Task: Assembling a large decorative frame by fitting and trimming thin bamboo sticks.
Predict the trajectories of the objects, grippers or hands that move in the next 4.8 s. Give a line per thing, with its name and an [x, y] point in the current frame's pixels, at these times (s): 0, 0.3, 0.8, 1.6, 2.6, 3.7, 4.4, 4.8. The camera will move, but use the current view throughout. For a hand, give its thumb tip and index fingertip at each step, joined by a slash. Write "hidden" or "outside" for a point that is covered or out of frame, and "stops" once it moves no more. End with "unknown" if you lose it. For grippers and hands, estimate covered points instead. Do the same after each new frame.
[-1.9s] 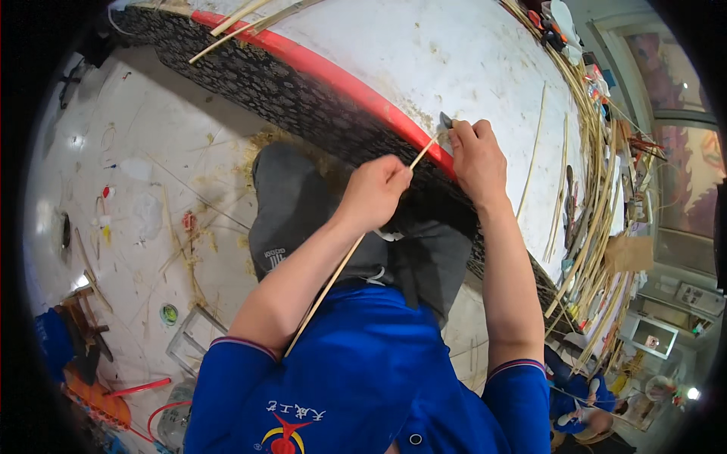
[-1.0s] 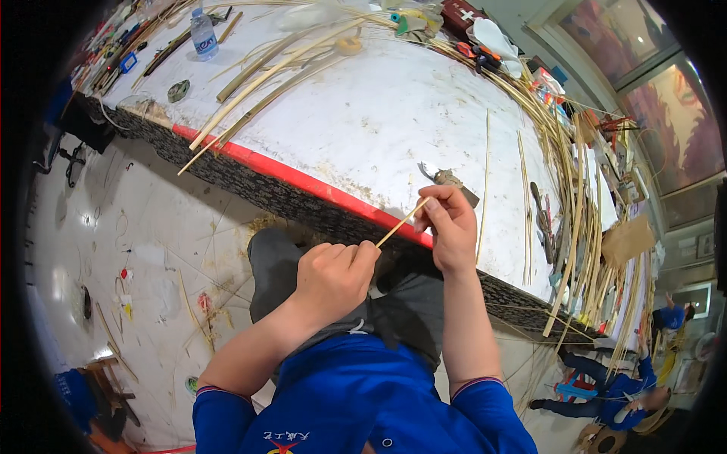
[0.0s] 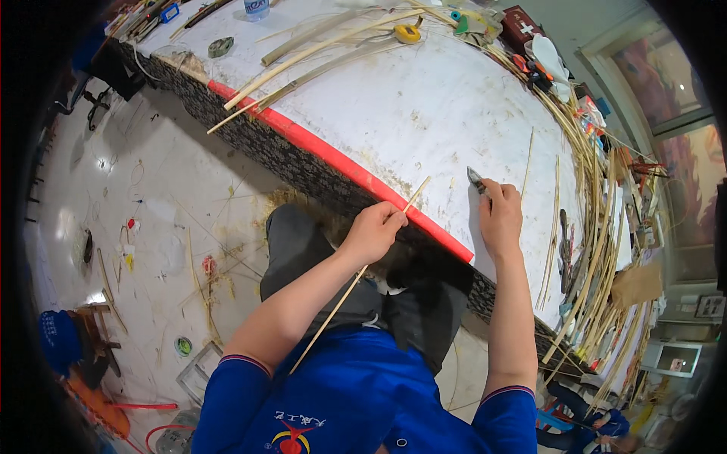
knife with twine-wrapped wooden handle: [482, 187] [427, 199] [429, 196] [434, 191] [429, 196] [480, 198] stops
thin bamboo stick: [363, 270] [365, 271] [366, 274] [346, 292] [363, 272] [379, 256] [433, 270] [442, 242]
left hand: [402, 215]/[401, 224] [404, 214]/[403, 224] [405, 215]/[406, 224] [386, 239]/[386, 248] [401, 214]/[402, 222] [384, 261]/[384, 258] [358, 300]/[359, 288] [353, 281]/[352, 283]
right hand: [482, 199]/[484, 182] [438, 209]/[437, 193] [433, 206]/[435, 196] [437, 197]/[439, 187] [433, 204]/[432, 193] [471, 206]/[472, 196] [528, 240]/[522, 243] [526, 242]/[526, 248]

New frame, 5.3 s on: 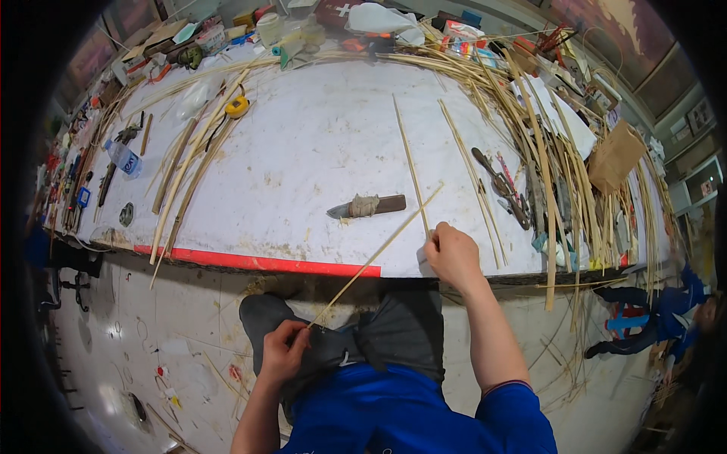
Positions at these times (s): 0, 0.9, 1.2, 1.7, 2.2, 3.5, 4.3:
thin bamboo stick: [373, 258] [322, 218] [293, 224] [294, 223] [268, 274] [265, 261] [295, 244]
thin bamboo stick: [412, 173] [420, 166] [317, 220] [375, 132] [293, 229] [273, 256] [301, 241]
left hand: [306, 331]/[306, 330] [300, 310]/[298, 310] [311, 265]/[313, 265] [260, 286]/[257, 282] [233, 272]/[227, 262] [292, 279]/[298, 265] [328, 289]/[326, 287]
right hand: [430, 242]/[438, 240] [438, 239]/[433, 240] [352, 298]/[349, 294] [424, 247]/[423, 245] [404, 275]/[402, 278] [381, 322]/[382, 323] [389, 318]/[390, 321]

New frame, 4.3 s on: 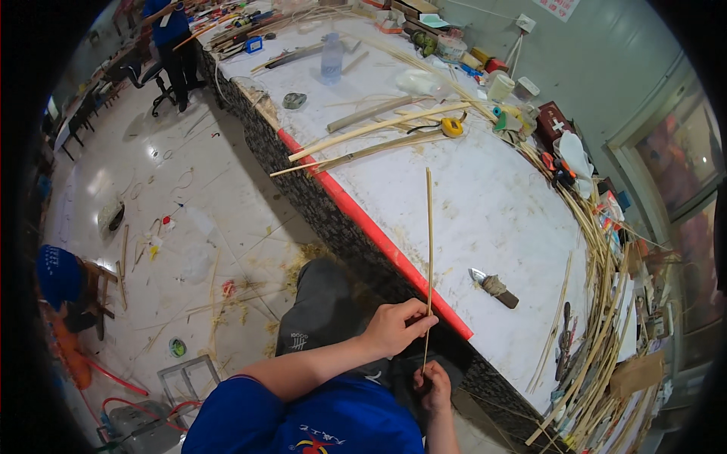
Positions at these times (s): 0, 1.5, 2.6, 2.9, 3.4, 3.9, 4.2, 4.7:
thin bamboo stick: [431, 268] [401, 270] [462, 314] [544, 272] [535, 268] [551, 287] stops
thin bamboo stick: [432, 268] [403, 270] [462, 315] [545, 274] [534, 269] [550, 288] stops
left hand: [433, 319]/[429, 316] [386, 222]/[395, 224] [394, 207]/[399, 207] [404, 298]/[405, 291] [404, 329]/[405, 326] [398, 329]/[397, 330] [458, 385]/[478, 355] [486, 385]/[508, 317]
right hand: [426, 369]/[423, 372] [429, 369]/[419, 373] [457, 368]/[457, 371] [523, 322]/[526, 324] [512, 308]/[519, 308] [504, 323]/[508, 335] [449, 323]/[436, 305] [494, 313]/[473, 267]

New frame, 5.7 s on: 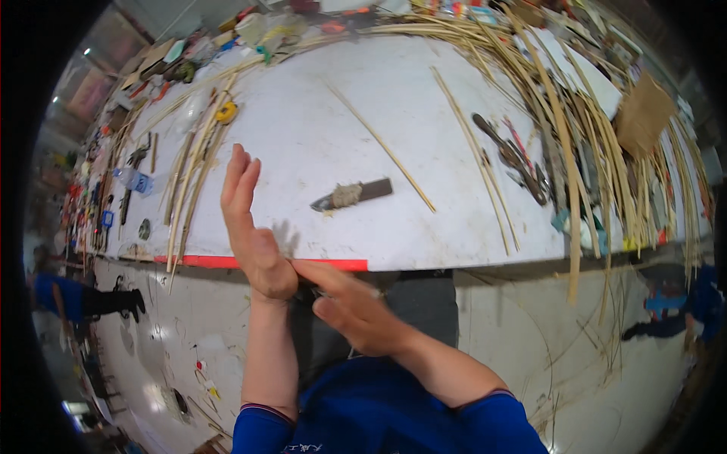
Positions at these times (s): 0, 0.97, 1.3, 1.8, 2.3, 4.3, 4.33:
thin bamboo stick: [383, 144] [375, 134] [365, 207] [351, 330] [284, 377] [230, 306] [233, 304]
thin bamboo stick: [384, 144] [381, 133] [370, 206] [354, 329] [286, 377] [233, 304] [236, 303]
rectangular bamboo grid frame: [608, 270] [608, 270] [608, 270] [608, 270] [615, 269] [249, 148] [251, 146]
left hand: [263, 234]/[253, 163] [370, 266]/[369, 259] [363, 273]/[380, 256] [336, 329]/[341, 329] [354, 330]/[355, 330] [251, 291]/[251, 289] [253, 290]/[254, 289]
right hand: [313, 310]/[298, 263] [437, 199]/[445, 200] [392, 276]/[399, 274] [480, 327]/[483, 324] [596, 262]/[586, 261] [346, 297]/[347, 282] [348, 296]/[349, 283]

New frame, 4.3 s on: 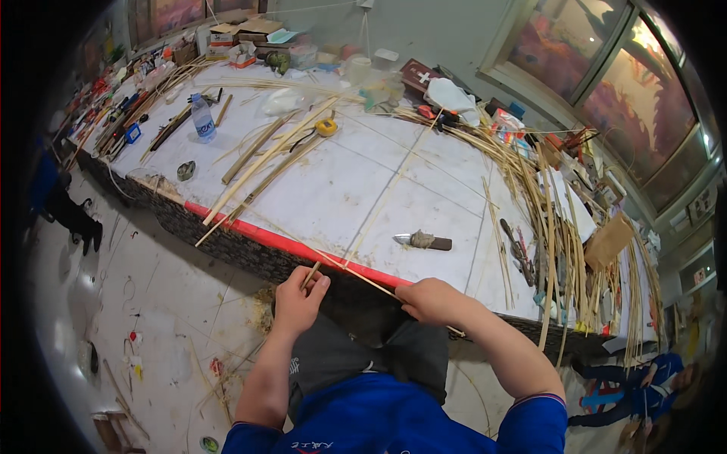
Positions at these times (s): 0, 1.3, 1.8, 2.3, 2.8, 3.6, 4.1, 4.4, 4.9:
thin bamboo stick: [306, 281] [285, 336] [280, 343] [268, 357] [279, 347] [275, 348] [276, 337] [290, 320] [345, 284]
thin bamboo stick: [308, 281] [286, 339] [281, 346] [268, 360] [279, 350] [276, 351] [277, 339] [291, 322] [410, 247]
rectangular bamboo grid frame: [396, 173] [415, 167] [431, 164] [402, 201] [392, 216] stops
left hand: [324, 278]/[318, 278] [346, 287]/[339, 290] [339, 314]/[331, 317] [328, 348]/[317, 347] [340, 330]/[333, 329] [337, 325]/[327, 328] [342, 308]/[330, 313] [371, 274]/[363, 279] [394, 254]/[390, 258]
right hand: [406, 308]/[408, 299] [380, 221]/[387, 226] [379, 234]/[388, 239] [369, 272]/[378, 275] [363, 286]/[372, 290] [362, 288]/[369, 294] [383, 284]/[385, 287] [394, 259]/[391, 261] [412, 243]/[411, 252]

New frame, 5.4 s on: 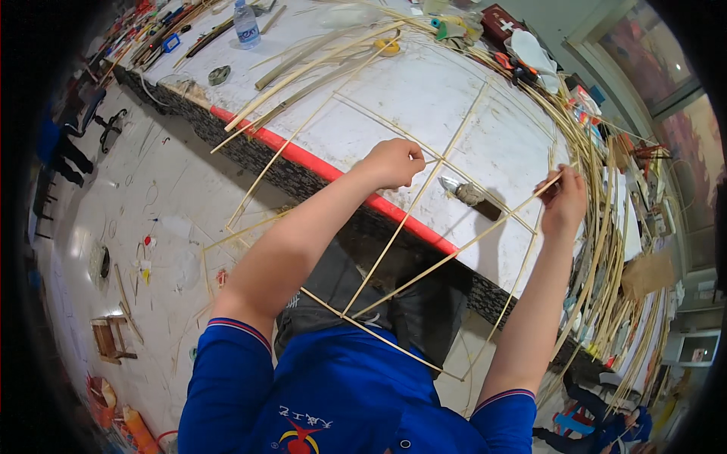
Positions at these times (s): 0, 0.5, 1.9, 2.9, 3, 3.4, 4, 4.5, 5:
thin bamboo stick: [290, 210] [333, 195] [341, 198] [343, 198] [342, 198] [332, 202] [340, 204] [343, 202] [344, 197]
thin bamboo stick: [460, 251] [487, 266] [458, 182] [453, 170] [452, 170] hidden hidden hidden [452, 173]
left hand: [419, 167]/[418, 172] [423, 166]/[423, 165] [430, 168]/[428, 169] [432, 170]/[429, 169] [433, 169]/[430, 170] [436, 174]/[435, 170] [442, 175]/[439, 172] [444, 176]/[441, 172] [432, 175]/[430, 173]
right hand: [569, 166]/[560, 166] [504, 170]/[502, 174] [450, 184]/[452, 185] [450, 183]/[454, 182] [449, 182]/[454, 181] [451, 182]/[455, 179] [452, 178]/[457, 181] [454, 179]/[459, 180] [447, 180]/[456, 178]

